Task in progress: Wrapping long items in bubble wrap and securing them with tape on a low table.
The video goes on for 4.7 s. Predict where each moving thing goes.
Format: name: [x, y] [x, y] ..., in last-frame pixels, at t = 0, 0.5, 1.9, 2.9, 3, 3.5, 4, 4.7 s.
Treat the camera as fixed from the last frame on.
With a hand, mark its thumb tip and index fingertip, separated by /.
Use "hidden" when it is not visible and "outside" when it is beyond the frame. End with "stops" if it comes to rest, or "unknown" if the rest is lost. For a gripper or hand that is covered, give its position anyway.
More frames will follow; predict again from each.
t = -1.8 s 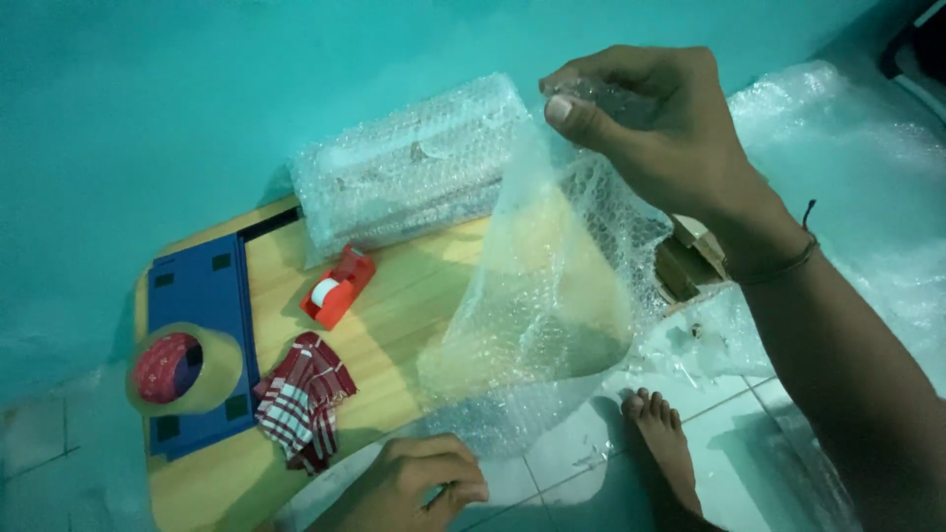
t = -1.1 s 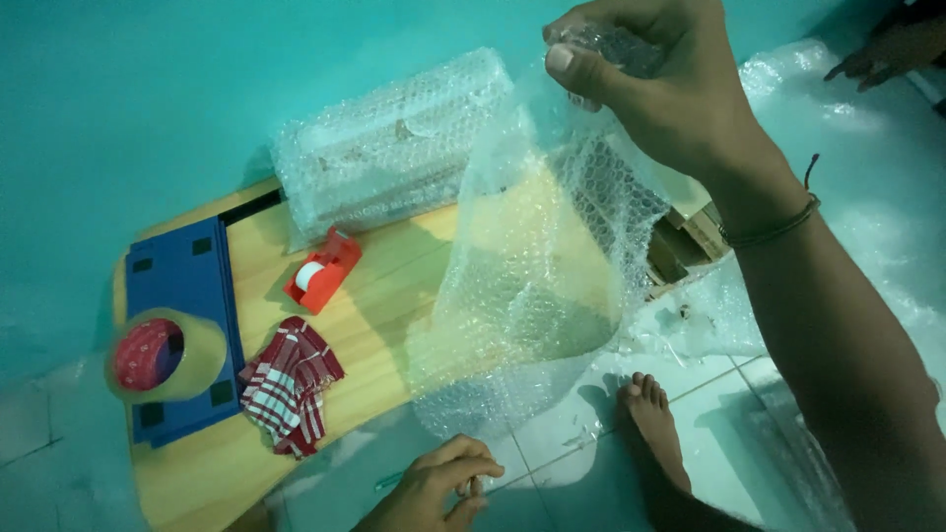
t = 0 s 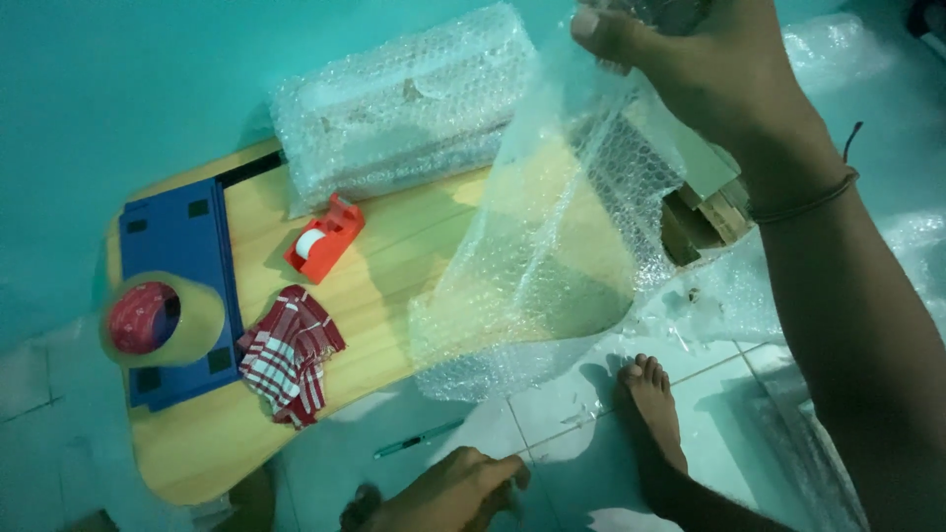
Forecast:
clear bubble wrap sheet: [544, 236] [538, 242] [442, 205] [454, 214] [454, 213] [453, 216] [436, 194] [447, 194]
left hand: [499, 512]/[519, 492] [490, 511]/[544, 494] [306, 96]/[241, 48] [461, 255]/[422, 197] [478, 272]/[456, 222] [499, 318]/[494, 253] [476, 301]/[465, 241] [468, 318]/[461, 254]
right hand: [585, 41]/[596, 29] [607, 77]/[593, 51] unknown

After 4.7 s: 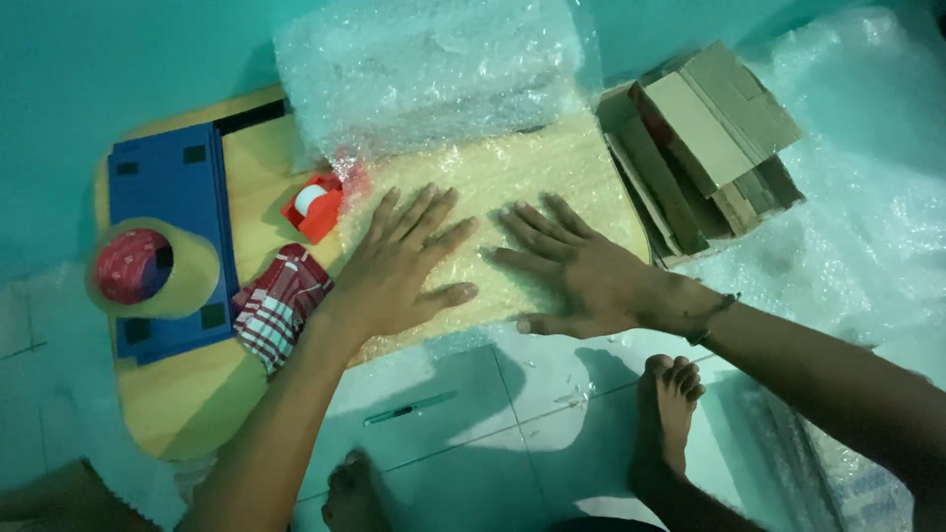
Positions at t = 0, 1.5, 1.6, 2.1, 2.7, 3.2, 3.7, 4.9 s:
left hand: [476, 292]/[472, 225] [520, 347]/[511, 362] [527, 358]/[514, 361] [536, 369]/[528, 349] [524, 346]/[522, 350] [520, 347]/[514, 351] [522, 328]/[514, 335] [493, 305]/[508, 307]
right hand: [521, 330]/[492, 257] [536, 311]/[513, 275] [541, 328]/[511, 274] [564, 343]/[510, 272] [548, 327]/[537, 311] [524, 319]/[529, 316] [524, 310]/[535, 316] [527, 312]/[529, 308]

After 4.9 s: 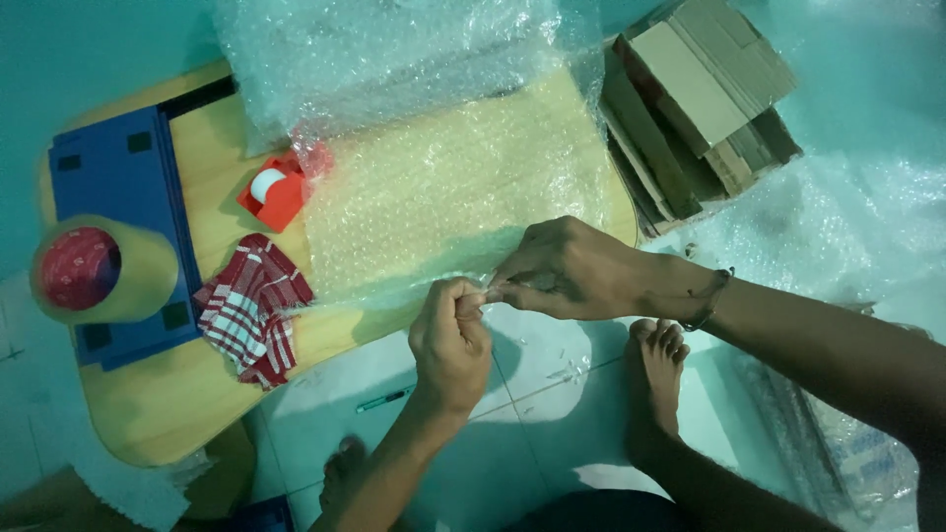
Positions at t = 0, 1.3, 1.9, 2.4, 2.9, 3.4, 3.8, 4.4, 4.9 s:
small scrap of clear tape: [485, 293] [489, 278] [481, 285] [462, 289] [450, 302] [416, 364] [457, 381] [499, 399] [505, 408]
left hand: [465, 288]/[481, 288] [488, 282]/[487, 271] [466, 291]/[468, 281] [432, 310]/[432, 293] [436, 326]/[431, 311] [419, 391]/[407, 385] [480, 413]/[486, 415] [497, 409]/[489, 409] [492, 416]/[500, 422]
right hand: [496, 294]/[500, 290] [509, 286]/[507, 282] [505, 279]/[504, 272] [505, 285]/[496, 275] [481, 295]/[489, 279] [514, 260]/[522, 239] [529, 284]/[522, 266] [534, 288]/[522, 268] [536, 291]/[517, 268]

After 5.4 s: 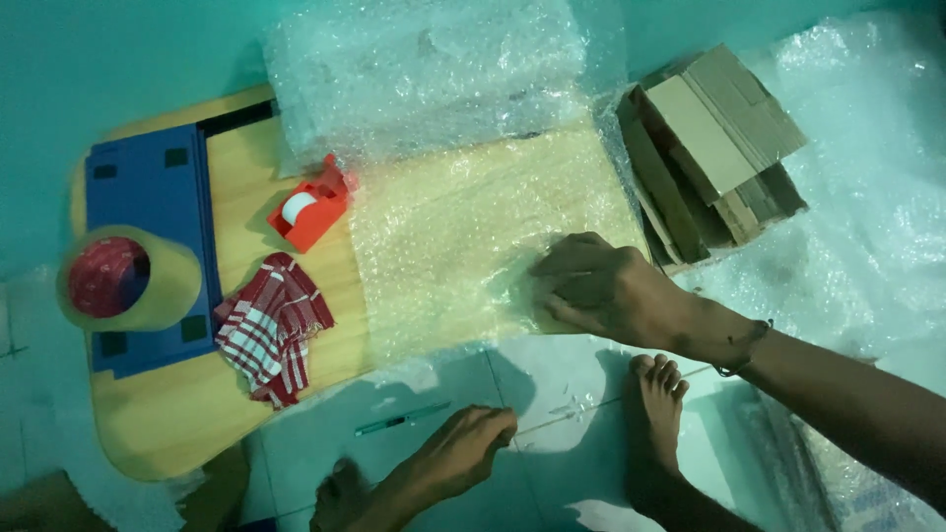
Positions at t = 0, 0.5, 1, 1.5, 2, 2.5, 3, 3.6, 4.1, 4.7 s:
clear bubble wrap sheet: [473, 160] [475, 173] [475, 173] [475, 173] [469, 160] [458, 170] [470, 170] [460, 167] [458, 178] [458, 178]
roll of clear packing tape: [129, 279] [129, 279] [129, 279] [129, 279] [129, 279] [129, 279] [129, 279] [129, 279] [129, 279] [193, 168]
left hand: [495, 437]/[501, 445] [502, 426]/[513, 425] [532, 470]/[564, 450] [516, 458]/[541, 451] [507, 280]/[484, 205] [476, 291]/[447, 205] [441, 272]/[408, 210] [417, 278]/[399, 215] [179, 268]/[43, 192] [238, 193]/[118, 124]
right hand: [549, 310]/[546, 302] [541, 280]/[528, 262] [537, 241]/[539, 210] [543, 216]/[540, 189] [516, 267]/[506, 183] [517, 280]/[493, 182] [527, 276]/[503, 222] [537, 304]/[493, 222] [482, 278]/[433, 208] [230, 279]/[194, 240]

